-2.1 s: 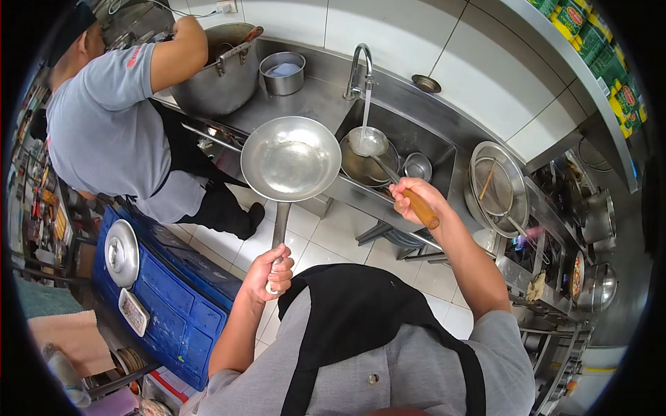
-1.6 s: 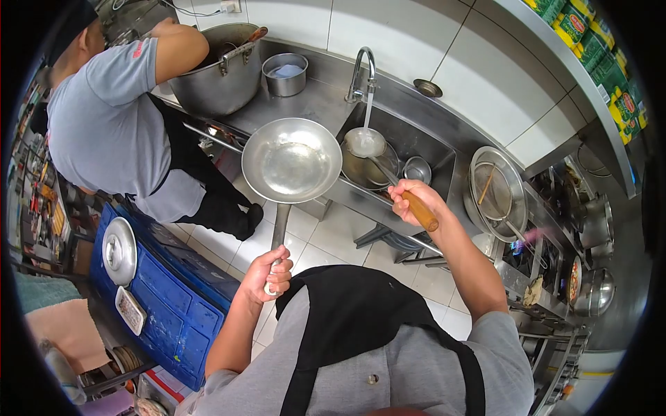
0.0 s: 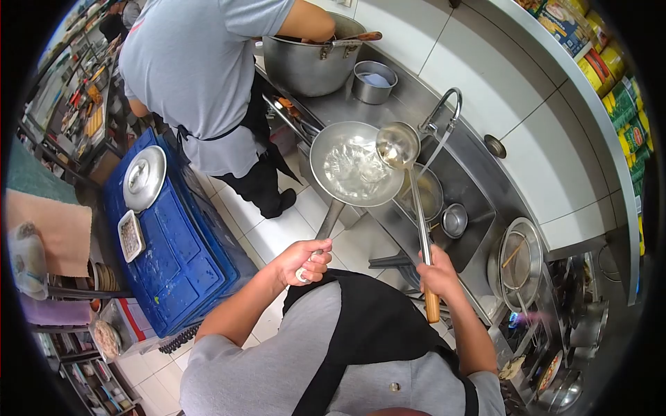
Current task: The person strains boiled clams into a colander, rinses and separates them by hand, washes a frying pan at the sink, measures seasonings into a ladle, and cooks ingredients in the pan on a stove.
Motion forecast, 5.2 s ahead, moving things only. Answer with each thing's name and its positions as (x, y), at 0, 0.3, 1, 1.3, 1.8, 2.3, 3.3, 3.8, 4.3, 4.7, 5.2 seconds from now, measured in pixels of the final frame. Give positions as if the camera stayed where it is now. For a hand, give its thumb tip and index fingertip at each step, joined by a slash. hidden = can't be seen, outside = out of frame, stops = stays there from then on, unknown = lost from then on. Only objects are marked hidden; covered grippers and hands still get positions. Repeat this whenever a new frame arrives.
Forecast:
silver frying pan: (355, 164) (355, 166) (362, 166) (363, 166) (364, 166) (364, 166) (364, 164) (363, 165) (367, 167) stops
steel ladle with wooden handle: (416, 198) (441, 191) (437, 209) (443, 208) (441, 207) (439, 207) (446, 198) (425, 198) (443, 210) stops
right hand: (419, 267)/(421, 258) (443, 250)/(451, 240) (443, 226)/(444, 226) (445, 222)/(447, 222) (444, 219)/(446, 220) (442, 220)/(444, 221) (451, 232)/(449, 229) (424, 257)/(429, 249) (440, 236)/(441, 233) (437, 231)/(437, 230) (439, 229)/(440, 229)

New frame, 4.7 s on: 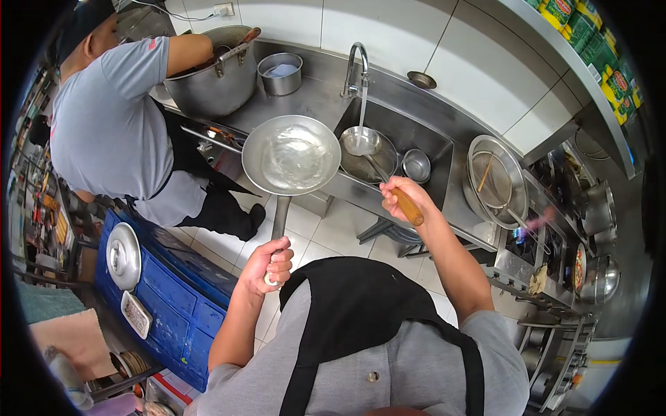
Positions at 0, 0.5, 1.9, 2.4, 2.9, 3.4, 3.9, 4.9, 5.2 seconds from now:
silver frying pan: (291, 156) (291, 155) (282, 158) (284, 156) (288, 153) (284, 154) (280, 150) (463, 189) (582, 258)
steel ladle with wooden handle: (380, 171) (380, 168) (379, 170) (390, 175) (414, 172) (366, 180) (407, 162) (484, 216) (555, 297)
left hand: (282, 238)/(281, 248) (283, 239)/(279, 249) (280, 239)/(274, 251) (280, 240)/(274, 251) (282, 239)/(273, 252) (285, 244)/(280, 251) (279, 247)/(276, 251) (343, 267)/(357, 264) (476, 270)/(487, 278)
right hand: (385, 186)/(386, 186) (386, 183)/(388, 183) (385, 183)/(385, 182) (396, 198)/(398, 199) (428, 206)/(425, 203) (390, 243)/(387, 233) (414, 213)/(419, 203) (466, 274)/(468, 266) (522, 355)/(525, 342)

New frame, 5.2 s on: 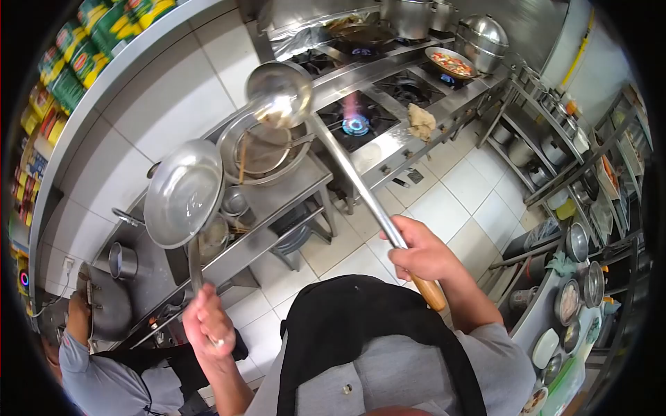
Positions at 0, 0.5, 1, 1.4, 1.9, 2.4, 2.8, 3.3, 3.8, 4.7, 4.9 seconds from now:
silver frying pan: (184, 193) (316, 76) (376, 80) (370, 100) (362, 104) (368, 99) stops
steel ladle with wooden handle: (349, 168) (506, 185) (500, 236) (513, 210) (524, 184) (536, 131) (537, 98) (554, 71) stops
left hand: (198, 294)/(201, 293) (341, 124)/(337, 133) (401, 115)/(399, 120) (406, 132)/(407, 134) (413, 132)/(414, 140) (525, 112)/(525, 107) (540, 101)/(539, 100) (553, 56)/(551, 60) (551, 54)/(552, 59) stops
right hand: (394, 257)/(384, 240) (502, 239)/(501, 232) (497, 253)/(496, 254) (512, 234)/(513, 236) (529, 199)/(531, 201) (539, 135)/(541, 138) (553, 147)/(551, 148) (578, 124)/(577, 125) (582, 121)/(583, 121) (574, 115)/(574, 117) (574, 115)/(574, 117)

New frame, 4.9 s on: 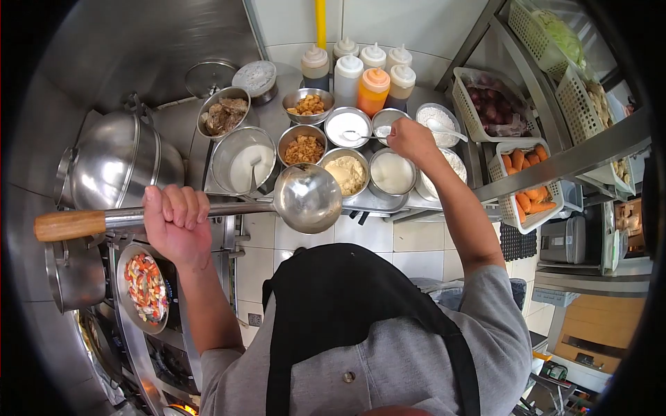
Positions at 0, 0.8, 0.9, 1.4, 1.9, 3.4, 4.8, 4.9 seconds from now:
steel ladle with wooden handle: (215, 210) (220, 198) (221, 196) (216, 194) (194, 231) (217, 222) (264, 202) (273, 199)
small metal spoon: (367, 136) (353, 134) (354, 136) (359, 144) (353, 182) (363, 179) (411, 172) (411, 169)
right hand: (394, 139)/(397, 137) (377, 133)/(379, 132) (379, 132)/(382, 132) (395, 144)/(397, 143) (380, 178)/(380, 175) (389, 164)/(388, 161) (441, 174)/(444, 172) (446, 173)/(449, 173)

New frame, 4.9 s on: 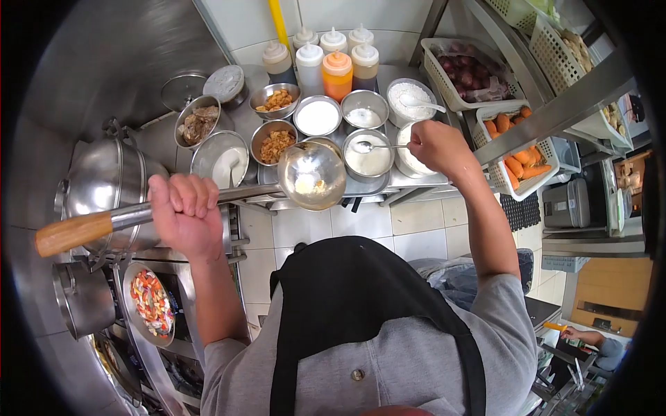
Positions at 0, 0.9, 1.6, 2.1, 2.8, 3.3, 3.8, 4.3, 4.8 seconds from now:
steel ladle with wooden handle: (227, 196) (307, 183) (409, 333) (403, 312) (383, 304) (395, 344) (381, 360) (386, 352) (385, 345)
small metal spoon: (383, 147) (393, 164) stops
squeeze bottle of amber liquid: (306, 42) (306, 42) (335, 44) (333, 42) outside (429, 146) (401, 275) (403, 254) (393, 245)
left hand: (148, 180)/(175, 206) (268, 147)/(280, 172) (328, 46)/(332, 27) (334, 38)/(337, 27) outside (428, 183)/(460, 134) (387, 287)/(410, 272) (397, 267)/(413, 259) (390, 259)/(404, 251)
right hand: (417, 145)/(422, 144) (337, 183)/(326, 177) (415, 324)/(412, 326) (407, 308)/(402, 312) (381, 309)/(373, 312) (355, 364)/(361, 358) (353, 374)/(355, 369) (361, 364)/(360, 362) (359, 361)/(360, 357)

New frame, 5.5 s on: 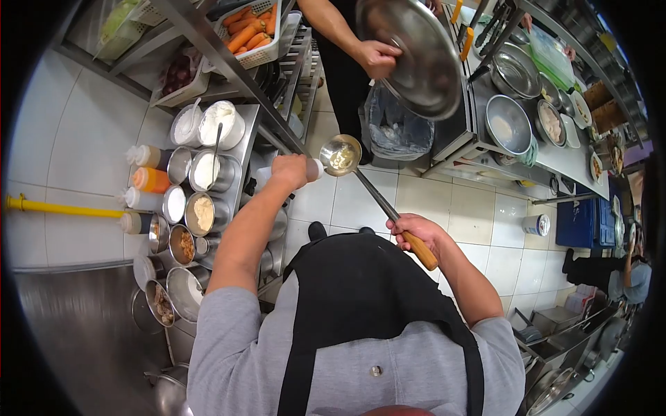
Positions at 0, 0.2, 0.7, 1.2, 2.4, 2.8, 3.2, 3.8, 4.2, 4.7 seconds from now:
steel ladle with wooden handle: (377, 196) (373, 196) (362, 203) (339, 204) (305, 219) (308, 225) (309, 231) (396, 307) (458, 384) outside
squeeze bottle of amber liquid: (291, 173) (287, 177) (287, 195) (121, 193) (118, 172) (126, 170) (132, 171) hidden hidden hidden
left hand: (300, 178)/(299, 163) (295, 180)/(295, 167) (298, 205)/(286, 180) (131, 194)/(117, 179) (113, 161)/(110, 166) (121, 161)/(113, 161) (134, 171)/(132, 168) (186, 172)/(193, 157) (376, 260)/(375, 256) (422, 233)/(416, 229)
right hand: (395, 230)/(391, 227) (394, 230)/(391, 226) (397, 234)/(393, 231) (384, 240)/(377, 238) (331, 257)/(328, 255) (328, 260)/(325, 258) (329, 268)/(327, 266) (399, 352)/(397, 347) (423, 412)/(425, 407) outside

